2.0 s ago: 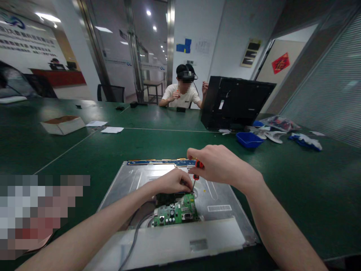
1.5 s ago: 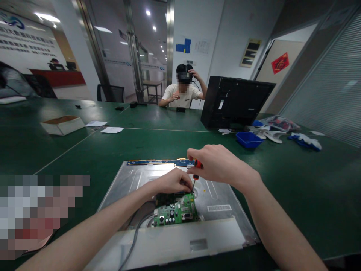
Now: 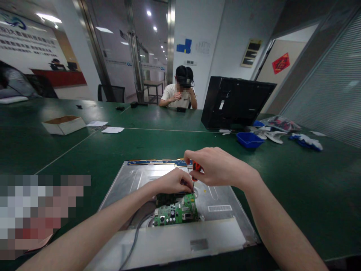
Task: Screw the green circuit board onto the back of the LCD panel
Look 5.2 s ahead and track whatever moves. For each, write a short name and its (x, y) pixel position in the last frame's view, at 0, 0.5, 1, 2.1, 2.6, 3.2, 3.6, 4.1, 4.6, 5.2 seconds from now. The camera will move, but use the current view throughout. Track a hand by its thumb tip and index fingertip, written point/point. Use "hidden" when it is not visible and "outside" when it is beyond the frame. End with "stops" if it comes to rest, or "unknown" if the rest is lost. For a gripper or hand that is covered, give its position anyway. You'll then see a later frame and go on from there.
right hand: (195, 172)/(190, 166) (196, 176)/(190, 171) (192, 176)/(190, 168) (193, 173)/(192, 163) (193, 172)/(192, 162) (193, 176)/(195, 170) (189, 171)/(194, 165) (192, 166)/(195, 159) (195, 167)/(190, 163) (192, 167)/(191, 160)

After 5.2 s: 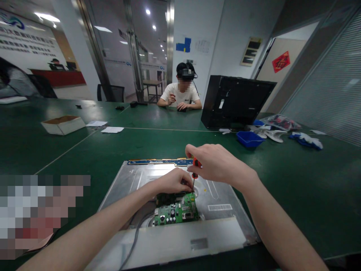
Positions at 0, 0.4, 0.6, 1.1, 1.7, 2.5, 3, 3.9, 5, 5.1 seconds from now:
right hand: (191, 167)/(190, 159) (197, 171)/(190, 165) (190, 168)/(191, 162) (191, 169)/(197, 165) (186, 168)/(195, 165) (188, 169)/(194, 163) (194, 168)/(195, 163) (195, 172)/(192, 165) (190, 171)/(193, 161) (190, 166)/(197, 161)

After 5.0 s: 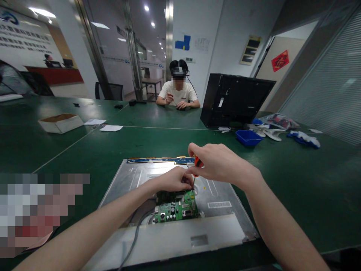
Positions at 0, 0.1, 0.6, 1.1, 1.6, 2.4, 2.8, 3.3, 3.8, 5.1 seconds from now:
right hand: (190, 169)/(194, 159) (191, 163)/(197, 159) (193, 171)/(193, 162) (198, 172)/(192, 165) (191, 163)/(195, 162) (191, 164)/(196, 164) (198, 173)/(190, 167) (191, 165)/(195, 164) (188, 168)/(196, 164) (193, 167)/(197, 167)

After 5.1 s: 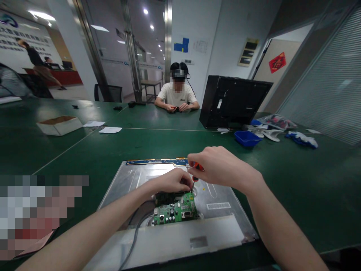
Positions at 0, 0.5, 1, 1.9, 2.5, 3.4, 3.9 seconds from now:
right hand: (192, 169)/(195, 168) (189, 170)/(196, 168) (188, 171)/(197, 171) (196, 171)/(192, 165) (196, 170)/(194, 165) (188, 172)/(194, 168) (193, 176)/(189, 170)

